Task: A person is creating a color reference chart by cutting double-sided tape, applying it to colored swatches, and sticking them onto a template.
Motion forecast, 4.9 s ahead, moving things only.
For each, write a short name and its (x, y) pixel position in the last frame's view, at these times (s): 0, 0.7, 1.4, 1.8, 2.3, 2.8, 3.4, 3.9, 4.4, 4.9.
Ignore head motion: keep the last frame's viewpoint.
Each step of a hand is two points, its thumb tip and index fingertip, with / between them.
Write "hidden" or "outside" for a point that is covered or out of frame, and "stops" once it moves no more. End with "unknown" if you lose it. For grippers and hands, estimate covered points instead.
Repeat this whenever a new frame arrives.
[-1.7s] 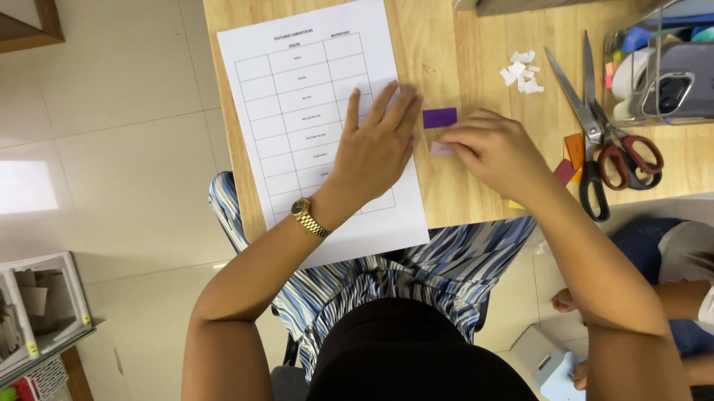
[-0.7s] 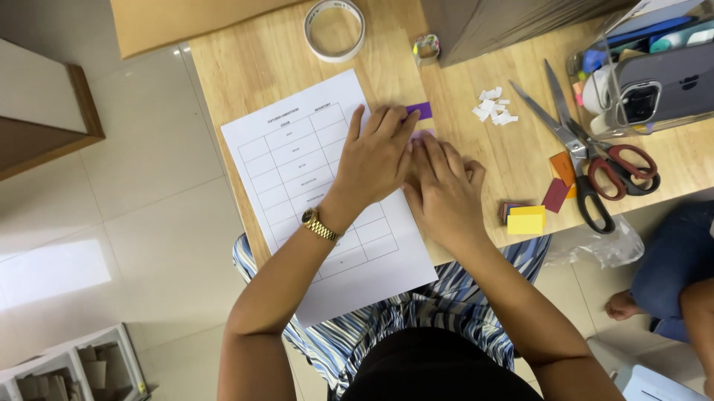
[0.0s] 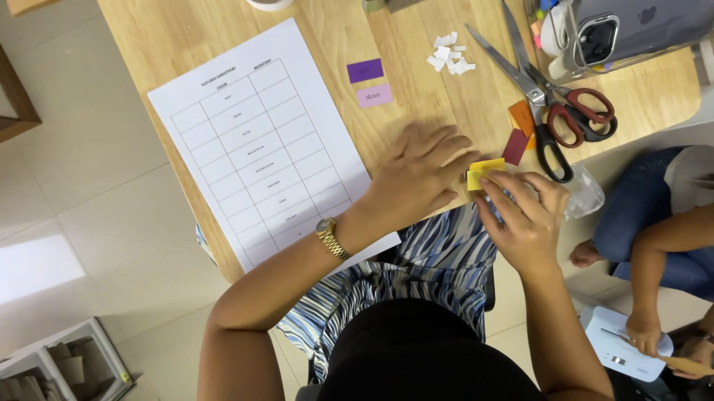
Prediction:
pale yellow swatch: (482, 179) (464, 188) (382, 143) (379, 112) (383, 119) stops
golden yellow swatch: (489, 165) (489, 165) (489, 165) (489, 165) (485, 168) (482, 172) (466, 209) (453, 241) (397, 239) (428, 244)
stack of colored swatches: (483, 174) (483, 174) (483, 174) (483, 174) (483, 174) (479, 171) (474, 214) (444, 234) (388, 237) (363, 232)
left hand: (451, 195)/(471, 155) (454, 192)/(467, 164) (316, 202)/(309, 177) (226, 236)/(214, 220) (232, 235)/(228, 220) (391, 218)/(397, 206) (477, 267)/(477, 229) (446, 227)/(452, 205) (398, 235)/(406, 228) (377, 225)/(374, 222)
right hand: (477, 191)/(482, 181) (464, 191)/(477, 183) (391, 159)/(380, 149) (378, 145)/(375, 124) (443, 174)/(446, 165) (474, 182)/(484, 172) (473, 211)/(460, 197) (439, 241)/(445, 229) (406, 249)/(413, 228) (447, 232)/(431, 252)

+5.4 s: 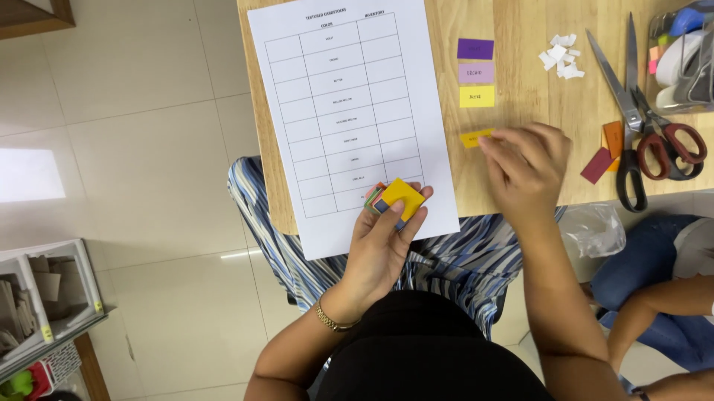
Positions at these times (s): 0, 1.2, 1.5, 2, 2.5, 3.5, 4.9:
golden yellow swatch: (477, 138) (473, 129) (473, 129) (473, 129) (473, 129) (468, 128) (469, 87)
mustard yellow swatch: (403, 198) (478, 215) (469, 154) (474, 152) (474, 152) (466, 152) (472, 110)
orange-yellow swatch: hidden (407, 212) (413, 214) (429, 215) (477, 194) (467, 173) (475, 134)
stack of colored swatches: (395, 202) (397, 214) (402, 216) (407, 216) (405, 216) (400, 216) (409, 214)
left hand: (400, 204)/(408, 188) (405, 213)/(411, 206) (411, 216)/(418, 209) (429, 215)/(424, 208) (418, 213)/(416, 203) (412, 211)/(407, 205) (427, 211)/(423, 206)
right hand: (488, 140)/(478, 146) (491, 212)/(488, 217) (480, 156)/(476, 160) (435, 228)/(443, 210) (490, 185)/(482, 193) (448, 166)/(479, 113) (464, 198)/(472, 180)

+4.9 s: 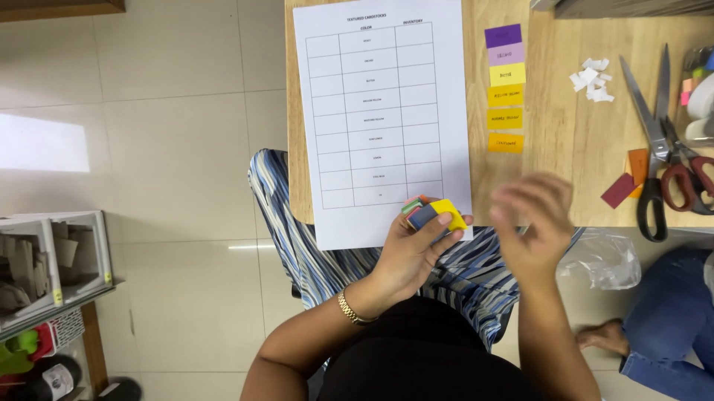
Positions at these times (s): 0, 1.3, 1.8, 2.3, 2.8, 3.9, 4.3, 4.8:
bright lemon yellow swatch: (448, 214) (504, 188) (499, 174) (498, 164) stops
slate gray-blue swatch: (424, 218) (446, 247) (454, 250) (444, 225) (492, 234) (496, 182) stops
royal blue swatch: hidden hidden hidden (429, 228) (436, 229) (478, 225) (492, 228) (494, 205)
stack of colored swatches: (430, 215) (440, 240) (446, 245) (430, 224) (432, 226) (421, 223) (408, 218) (405, 222)
left hand: (449, 213)/(445, 208) (453, 241)/(461, 242) (463, 249)/(467, 253) (457, 225)/(450, 224) (436, 227)/(448, 218) (438, 217)/(439, 219) (435, 217)/(428, 224) (432, 223)/(431, 220)
right hand: (487, 205)/(497, 189) (512, 186)/(511, 199) (509, 174)/(503, 180) (449, 240)/(458, 227) (497, 236)/(493, 246) (488, 221)/(487, 229) (512, 229)/(502, 233) (509, 211)/(503, 212)

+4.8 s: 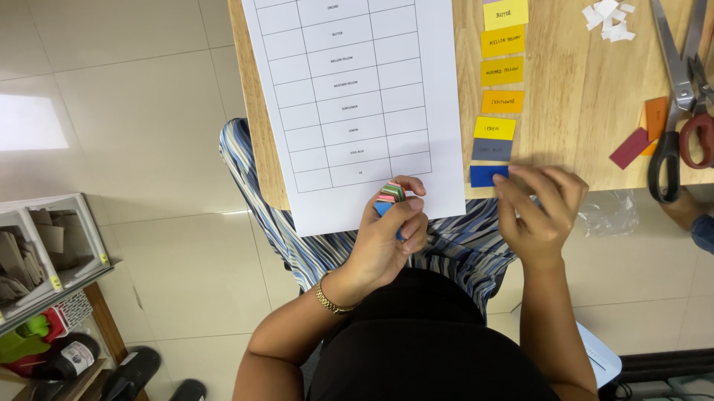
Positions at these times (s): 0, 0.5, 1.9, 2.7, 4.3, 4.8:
stack of colored swatches: (389, 202) (419, 228) (513, 233) (524, 219) (608, 99) (610, 83)
left hand: (420, 201)/(418, 198) (448, 222)/(468, 234) (517, 258)/(521, 220) (527, 243)/(534, 206) (567, 110)/(617, 79) unknown
right hand: (506, 179)/(499, 179) (505, 187)/(498, 180) (483, 244)/(492, 214) (485, 226)/(505, 185) (583, 202)/(597, 186) (570, 205)/(578, 192)

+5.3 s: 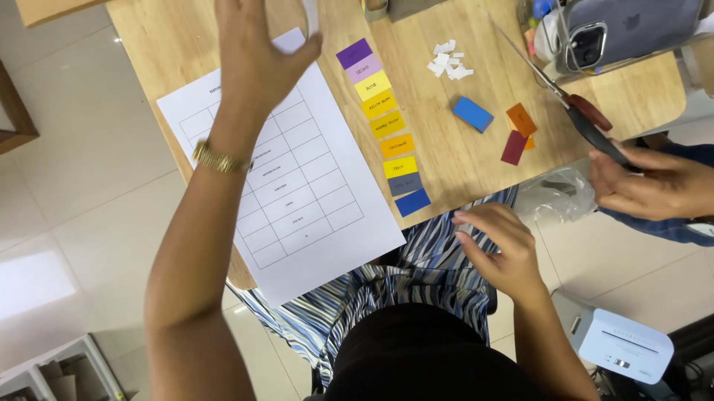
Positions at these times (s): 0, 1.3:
right hand: (457, 232)/(456, 218) (390, 293)/(376, 288)

